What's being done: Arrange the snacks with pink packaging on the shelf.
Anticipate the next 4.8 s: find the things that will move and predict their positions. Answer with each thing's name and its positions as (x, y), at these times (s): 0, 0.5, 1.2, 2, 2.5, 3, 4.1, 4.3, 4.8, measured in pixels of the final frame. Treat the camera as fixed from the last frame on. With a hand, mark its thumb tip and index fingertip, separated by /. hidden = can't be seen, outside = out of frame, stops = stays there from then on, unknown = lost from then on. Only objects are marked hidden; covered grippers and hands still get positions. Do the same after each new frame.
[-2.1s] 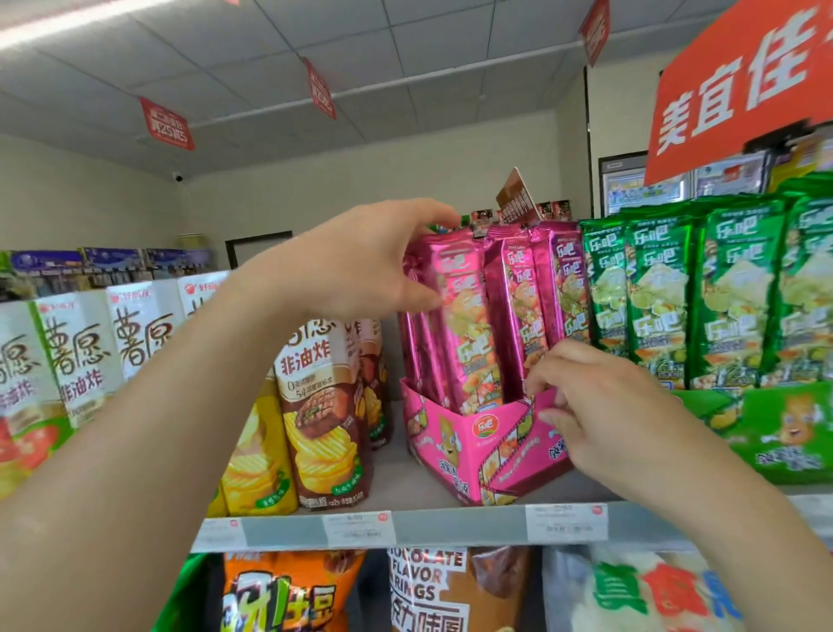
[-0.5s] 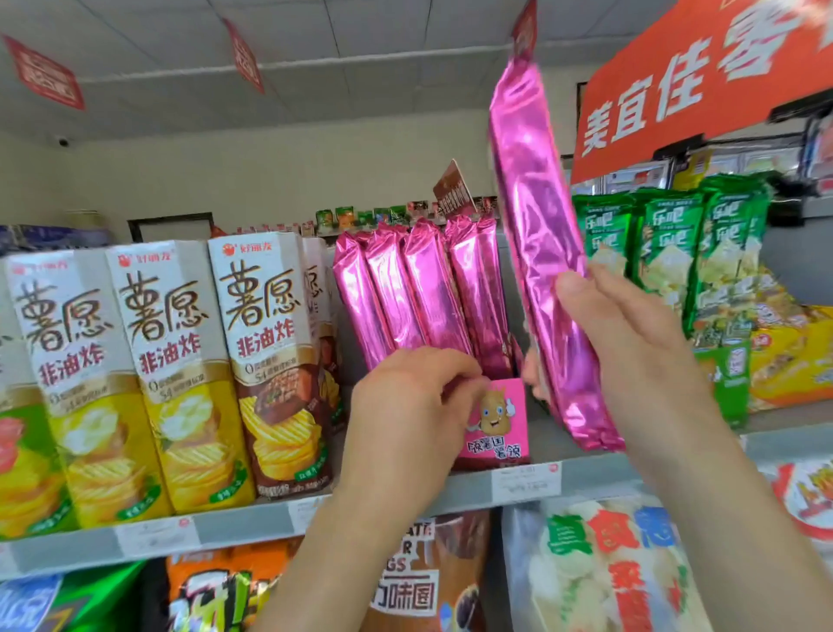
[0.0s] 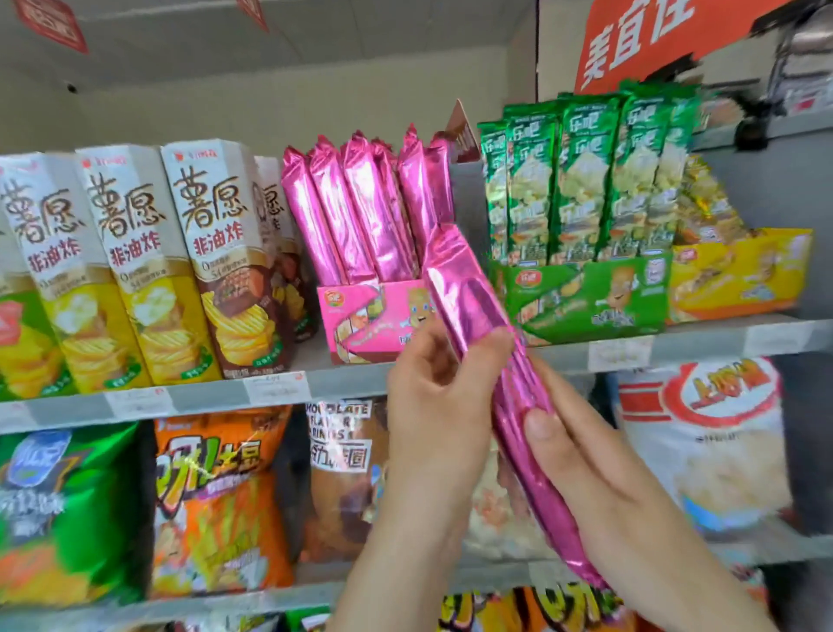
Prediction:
long pink foil snack pack: (510, 397) (590, 500) (606, 488) (640, 545) (586, 503) (556, 508) (528, 502) (535, 468) (538, 473)
left hand: (519, 342)/(508, 340) (507, 328)/(511, 344) (541, 392)/(547, 382) (592, 438)/(593, 416) (552, 428)/(541, 412) (476, 405)/(492, 408) (489, 418)/(461, 415) (532, 454)/(506, 446) (501, 434)/(504, 436)

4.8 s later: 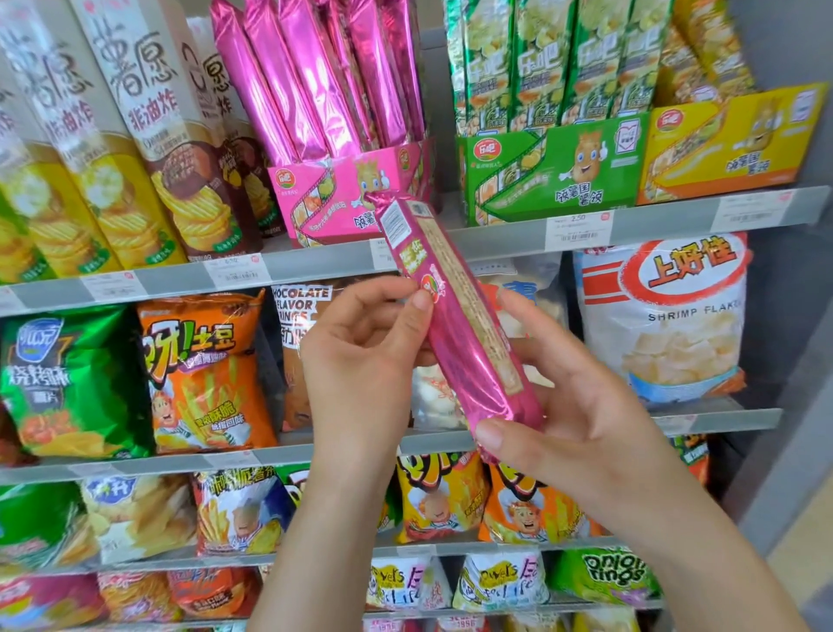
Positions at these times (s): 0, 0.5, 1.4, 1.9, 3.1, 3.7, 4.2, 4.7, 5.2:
long pink foil snack pack: (458, 326) (580, 311) (468, 218) (408, 65) (366, 72) (345, 65) stops
long pink foil snack pack: (320, 89) (320, 89) (320, 89) (320, 89) (320, 89) (315, 75) outside (321, 251) (395, 349)
left hand: (427, 293)/(426, 292) (542, 328)/(534, 277) (520, 269)/(546, 270) (337, 37)/outside (390, 35)/outside (330, 31)/outside outside (288, 112)/(270, 80) (311, 199)/(321, 234)
right hand: (474, 433)/(488, 294) (609, 299)/(600, 259) (600, 294)/(522, 272) (459, 248)/(486, 186) (352, 110)/(382, 30) (355, 121)/(378, 88) (370, 138)/(390, 106) (329, 286)/(324, 227) (420, 380)/(410, 315)

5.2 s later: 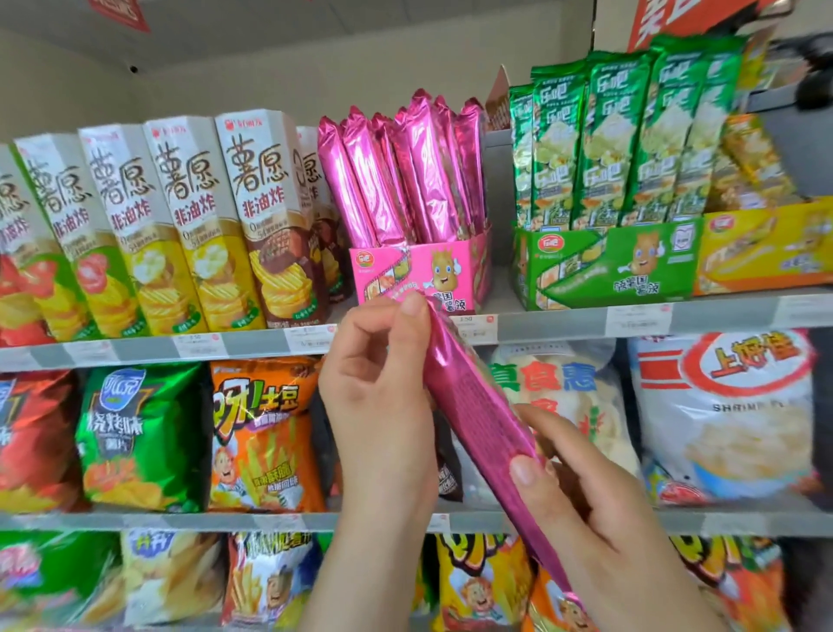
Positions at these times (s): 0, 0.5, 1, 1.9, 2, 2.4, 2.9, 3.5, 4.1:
long pink foil snack pack: (488, 437) (507, 431) (500, 480) (528, 447) (530, 446) (512, 453) (513, 432) (502, 379) (550, 300)
left hand: (419, 297)/(426, 328) (430, 350)/(424, 344) (406, 364)/(407, 362) (452, 368)/(454, 355) (460, 372)/(467, 370) (399, 330)/(417, 343) (462, 353)/(375, 301) (540, 365)/(510, 357) (598, 449)/(526, 333)
right hand: (517, 472)/(500, 404) (505, 518)/(519, 426) (526, 544)/(514, 445) (542, 501)/(562, 427) (554, 504)/(577, 427) (516, 524)/(523, 453) (556, 498)/(565, 430) (531, 471)/(534, 420) (573, 371)/(563, 308)

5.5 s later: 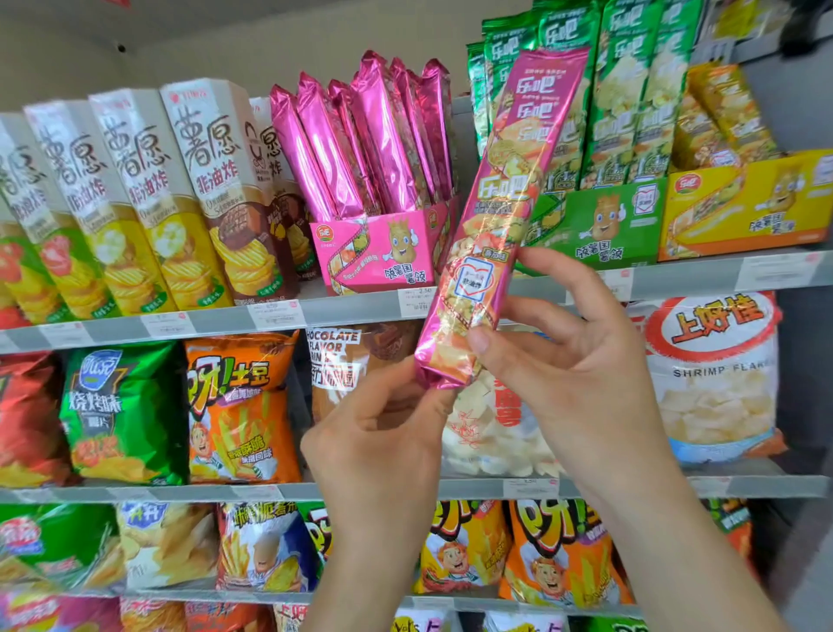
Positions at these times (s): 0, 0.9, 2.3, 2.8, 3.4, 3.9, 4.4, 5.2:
long pink foil snack pack: (501, 219) (332, 296) (267, 61) (361, 148) (338, 149) stops
long pink foil snack pack: (331, 156) (331, 156) (331, 156) (331, 156) (331, 156) (314, 151) (229, 54) (394, 323)
left hand: (454, 375)/(429, 342) (361, 279)/(334, 245) (308, 47)/outside (391, 144)/(354, 69) (336, 105)/(337, 54) (344, 146)/(329, 57) (240, 3)/outside (350, 222)/(339, 232)
right hand: (467, 336)/(510, 249) (430, 384)/(398, 357) (403, 171)/(428, 187) (374, 178)/(406, 133) (363, 175)/(413, 135) (377, 179)/(407, 151) (391, 184)/(398, 158) (402, 337)/(384, 304)

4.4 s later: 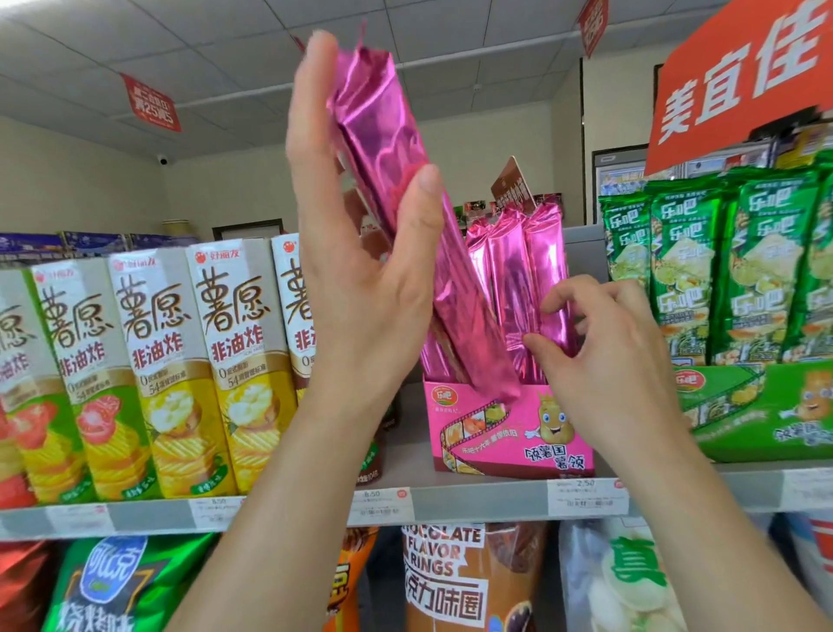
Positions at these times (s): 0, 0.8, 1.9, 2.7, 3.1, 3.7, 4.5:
long pink foil snack pack: (423, 228) (665, 619) outside outside outside outside (687, 546)
left hand: (427, 170)/(331, 76) (585, 449)/(563, 461) (674, 615)/outside (608, 582)/(632, 611) outside/(583, 491) outside/(656, 551) outside/(794, 621)
right hand: (519, 336)/(537, 312) outside/(610, 558) outside outside outside outside outside

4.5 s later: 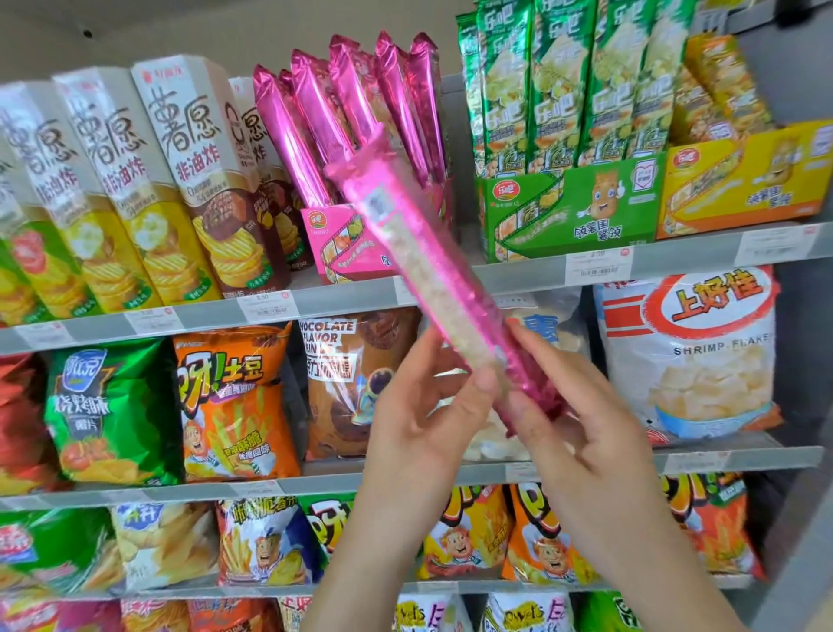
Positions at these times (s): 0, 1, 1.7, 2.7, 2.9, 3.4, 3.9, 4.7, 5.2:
long pink foil snack pack: (436, 280) (410, 305) (341, 239) (166, 19) (197, 3) (339, 141) (333, 139) hidden hidden
long pink foil snack pack: (290, 143) (290, 143) (290, 143) (290, 143) (290, 143) (280, 122) (272, 103) (229, 79) (389, 273)
left hand: (505, 371)/(493, 317) (465, 343)/(470, 336) (373, 270)/(367, 241) (194, 38)/outside (226, 23)/outside (360, 145)/(316, 45) (317, 141)/(285, 33) (266, 93)/(173, 3) (346, 180)/(317, 136)
right hand: (504, 393)/(500, 321) (496, 433)/(508, 401) (458, 346)/(444, 328) (324, 134)/(347, 48) (331, 160)/(363, 37) (356, 145)/(399, 39) (340, 176)/(396, 24) (326, 140)/(368, 74) (427, 317)/(415, 236)

